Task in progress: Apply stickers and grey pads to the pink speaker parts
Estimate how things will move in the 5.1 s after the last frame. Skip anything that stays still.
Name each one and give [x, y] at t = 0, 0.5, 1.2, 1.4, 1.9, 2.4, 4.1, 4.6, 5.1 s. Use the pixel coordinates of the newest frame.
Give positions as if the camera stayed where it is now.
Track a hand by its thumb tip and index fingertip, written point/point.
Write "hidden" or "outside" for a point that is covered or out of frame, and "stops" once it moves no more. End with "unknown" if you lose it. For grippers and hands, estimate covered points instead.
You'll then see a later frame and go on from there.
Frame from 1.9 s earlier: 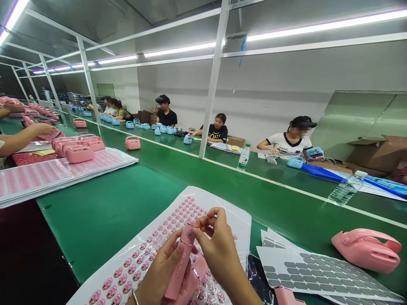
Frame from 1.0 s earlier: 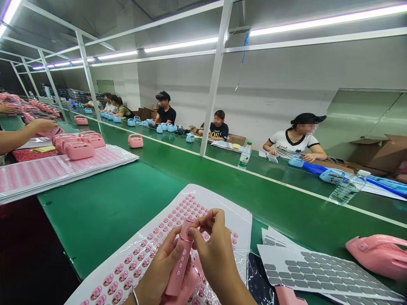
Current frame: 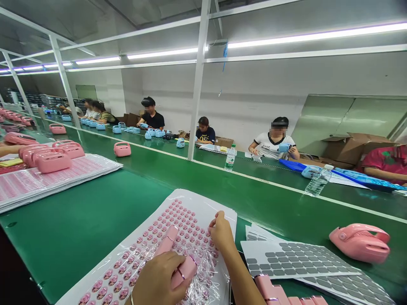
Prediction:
pink toy microphone: [181, 275] [166, 270] [154, 275] [156, 275] [155, 276] [156, 277] [168, 255] [169, 250] [170, 243]
pink toy microphone: hidden hidden hidden hidden hidden hidden [257, 283] [174, 262] [171, 261]
left hand: [188, 273]/[186, 269] [169, 243]/[169, 234] [162, 237]/[173, 250] [162, 238]/[171, 248] [160, 238]/[173, 246] [162, 240]/[172, 249] [162, 243]/[163, 230] [183, 255]/[181, 237] [174, 246]/[190, 261]
right hand: [213, 230]/[212, 219] [209, 214]/[216, 208] [175, 233]/[182, 226] [175, 236]/[179, 229] [174, 236]/[179, 229] [176, 237]/[178, 230] [264, 291]/[249, 266] [215, 220]/[213, 211] [218, 232]/[217, 221]

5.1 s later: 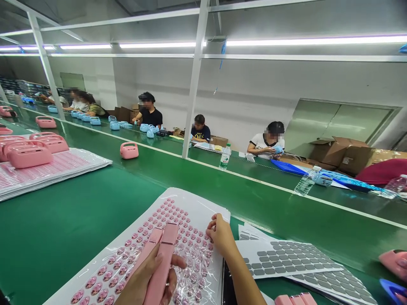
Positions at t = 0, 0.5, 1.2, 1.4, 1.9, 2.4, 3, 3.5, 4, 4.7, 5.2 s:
pink toy microphone: [162, 265] [169, 272] [163, 276] [163, 277] [164, 277] [165, 278] [165, 279] [134, 252] [125, 260] stops
pink toy microphone: hidden hidden hidden hidden hidden hidden hidden outside [247, 290] [190, 256] [191, 261]
left hand: [166, 249]/[182, 264] [175, 261]/[182, 264] [164, 247]/[181, 265] [164, 247]/[180, 261] [164, 249]/[181, 262] [165, 249]/[182, 264] [165, 249]/[183, 269] [140, 234]/[143, 221] [171, 258]/[170, 236] [194, 239]/[200, 259] [190, 240]/[201, 250]
right hand: [211, 232]/[210, 221] [211, 223]/[220, 214] [183, 234]/[193, 218] [182, 235]/[191, 219] [184, 237]/[189, 221] [184, 239]/[188, 225] [193, 223]/[195, 220] unknown

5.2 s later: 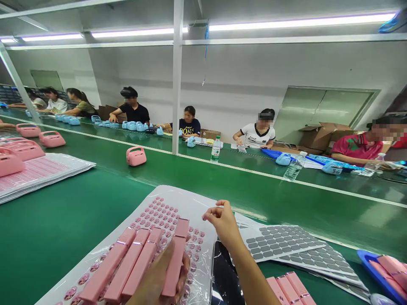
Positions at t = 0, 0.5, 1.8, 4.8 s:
pink toy microphone: [176, 258] [176, 266] [177, 266] [182, 243]
left hand: [176, 237]/[188, 246] [177, 239]/[186, 271] [177, 240]/[189, 261] unknown
right hand: [206, 215]/[216, 207] [188, 228]/[197, 215] [197, 219]/[202, 210] [163, 193]/[166, 191]

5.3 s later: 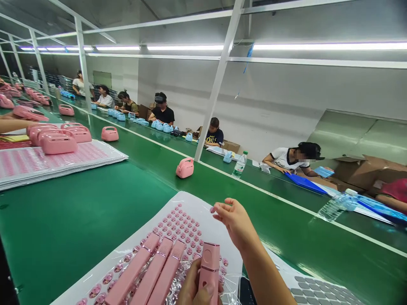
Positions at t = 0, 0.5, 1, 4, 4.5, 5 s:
pink toy microphone: hidden [214, 285] [213, 288] [179, 285] stops
right hand: [213, 203]/[222, 200] [227, 239]/[242, 231] [219, 248]/[233, 237] [179, 200]/[182, 198] [192, 195]/[195, 193] [220, 252]/[236, 244]

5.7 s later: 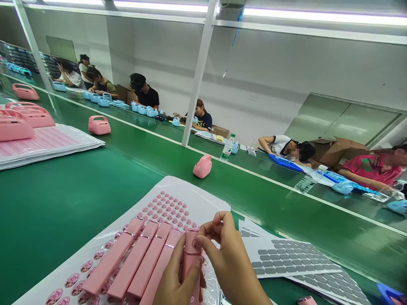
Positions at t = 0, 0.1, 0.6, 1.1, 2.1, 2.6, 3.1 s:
pink toy microphone: [192, 268] [192, 268] [192, 268] [192, 269] [195, 269] [205, 279] outside
left hand: [200, 250]/[193, 234] [200, 249]/[192, 234] [199, 250]/[191, 233] [202, 250]/[193, 235] [203, 252]/[196, 237] [208, 267]/[209, 248] unknown
right hand: [205, 238]/[212, 230] [205, 238]/[212, 231] [207, 237]/[211, 231] [210, 242]/[209, 233] [223, 225]/[223, 224] [268, 274]/[259, 252] [233, 298]/[219, 257]

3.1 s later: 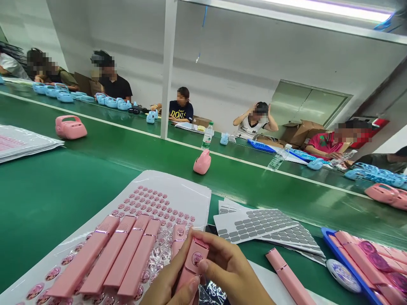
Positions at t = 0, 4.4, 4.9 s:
pink toy microphone: [190, 273] [177, 244] [177, 244]
pink toy microphone: [289, 278] [151, 236] [154, 240]
right hand: [202, 264]/[192, 234] [155, 172]/[162, 167] [182, 202]/[191, 192]

